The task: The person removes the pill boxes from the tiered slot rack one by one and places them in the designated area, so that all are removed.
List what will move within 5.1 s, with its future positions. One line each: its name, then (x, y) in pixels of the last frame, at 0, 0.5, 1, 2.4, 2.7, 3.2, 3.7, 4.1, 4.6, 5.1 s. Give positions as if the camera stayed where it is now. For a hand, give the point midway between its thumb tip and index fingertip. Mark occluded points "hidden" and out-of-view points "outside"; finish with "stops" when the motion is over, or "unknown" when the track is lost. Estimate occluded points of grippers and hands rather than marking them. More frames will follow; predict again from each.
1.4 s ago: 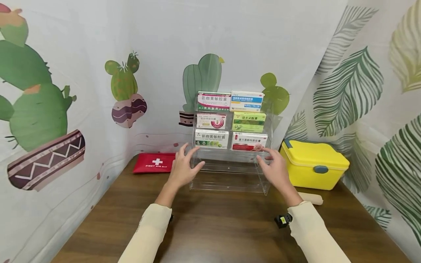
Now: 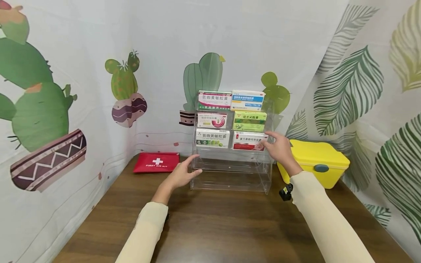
red and white pill box: (251, 142) (249, 141) (249, 142) (251, 131) (253, 130) (258, 128) (259, 128) (259, 133) (259, 138) (258, 149)
right hand: (264, 137) (263, 138) (263, 137) (269, 130) (273, 129) (277, 127) (280, 126) (281, 131) (281, 134) (280, 141)

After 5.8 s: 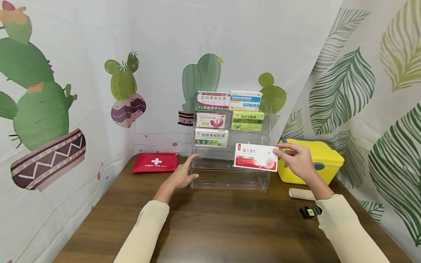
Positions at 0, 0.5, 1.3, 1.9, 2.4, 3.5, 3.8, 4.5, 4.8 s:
red and white pill box: (256, 157) (254, 165) (255, 174) (255, 182) (256, 191) (255, 197) stops
right hand: (276, 149) (274, 158) (273, 167) (273, 174) (272, 182) (270, 190) stops

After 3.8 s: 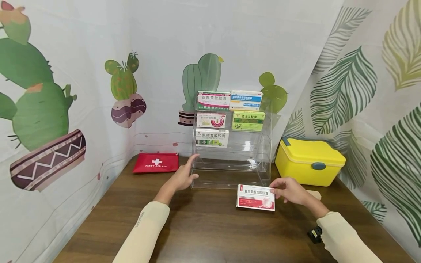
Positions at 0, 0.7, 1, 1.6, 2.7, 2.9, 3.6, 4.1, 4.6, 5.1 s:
right hand: (271, 191) (270, 192) (269, 192) (269, 192) (270, 190) (270, 190) (277, 174) (270, 166) (257, 159) (247, 152)

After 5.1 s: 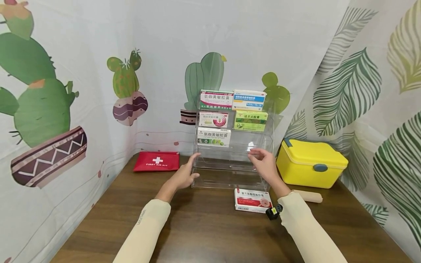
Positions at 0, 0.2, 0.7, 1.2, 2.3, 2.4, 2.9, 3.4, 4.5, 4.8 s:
white pill box with green stripe: (214, 137) (214, 137) (214, 137) (214, 137) (214, 137) (214, 137) (214, 138) (214, 138) (221, 129) (223, 131)
right hand: (250, 153) (247, 150) (243, 145) (237, 140) (230, 133) (230, 134) (228, 134) (226, 134) (236, 127) (240, 129)

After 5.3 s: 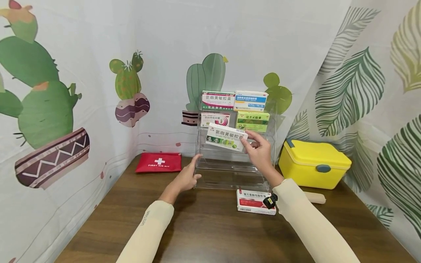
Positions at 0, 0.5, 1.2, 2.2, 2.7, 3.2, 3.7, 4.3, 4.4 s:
white pill box with green stripe: (226, 137) (225, 141) (227, 151) (224, 166) (222, 174) (221, 179) (220, 184) (220, 192) (219, 192)
right hand: (244, 135) (244, 140) (246, 148) (243, 163) (240, 169) (238, 173) (237, 179) (234, 185) (234, 186)

